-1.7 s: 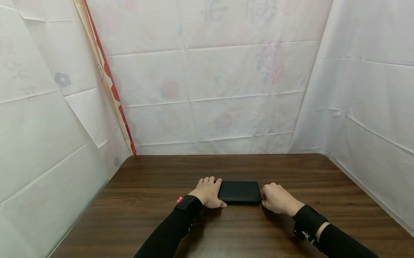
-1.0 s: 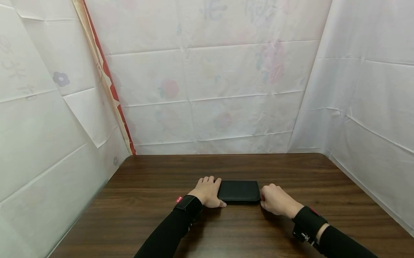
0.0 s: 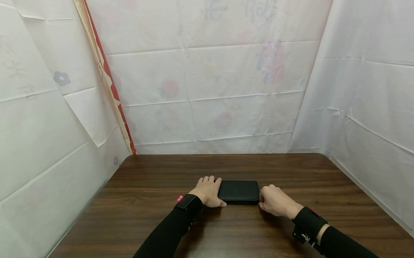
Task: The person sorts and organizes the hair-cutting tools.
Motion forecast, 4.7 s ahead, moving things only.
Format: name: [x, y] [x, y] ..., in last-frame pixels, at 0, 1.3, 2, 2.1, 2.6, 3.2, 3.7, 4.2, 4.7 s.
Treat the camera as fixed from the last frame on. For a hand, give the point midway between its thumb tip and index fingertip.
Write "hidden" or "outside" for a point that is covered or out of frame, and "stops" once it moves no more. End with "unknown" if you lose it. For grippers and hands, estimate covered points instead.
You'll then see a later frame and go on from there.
right hand: [255, 207] [249, 210] [247, 210] [247, 210] [244, 211] [243, 210] [240, 210] stops

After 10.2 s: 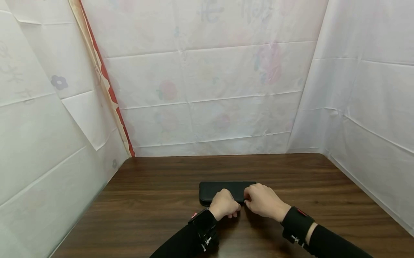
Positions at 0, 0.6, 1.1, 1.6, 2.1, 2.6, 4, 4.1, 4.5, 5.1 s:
left hand: [232, 213] [232, 211] [233, 205] [235, 205] [232, 206] [231, 207] [218, 209] [218, 209] [216, 209] [215, 207]
right hand: [241, 203] [233, 195] stops

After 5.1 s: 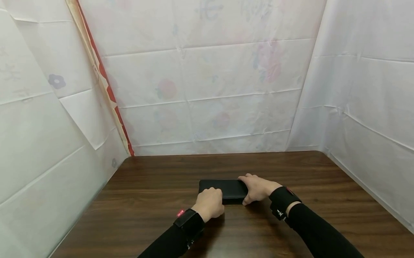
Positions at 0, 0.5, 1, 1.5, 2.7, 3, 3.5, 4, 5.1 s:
left hand: [215, 205] [213, 207] [209, 208] [207, 207] [200, 207] [198, 206] stops

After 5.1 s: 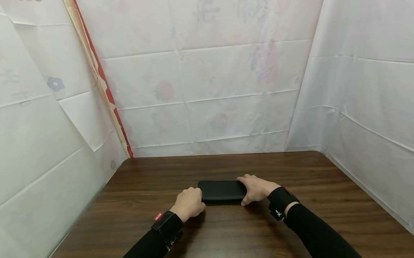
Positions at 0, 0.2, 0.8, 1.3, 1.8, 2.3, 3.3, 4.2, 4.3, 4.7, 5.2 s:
left hand: [194, 207] [194, 205] [190, 204] [189, 202] [188, 199] [188, 198] [189, 193] [189, 190] [190, 189] stops

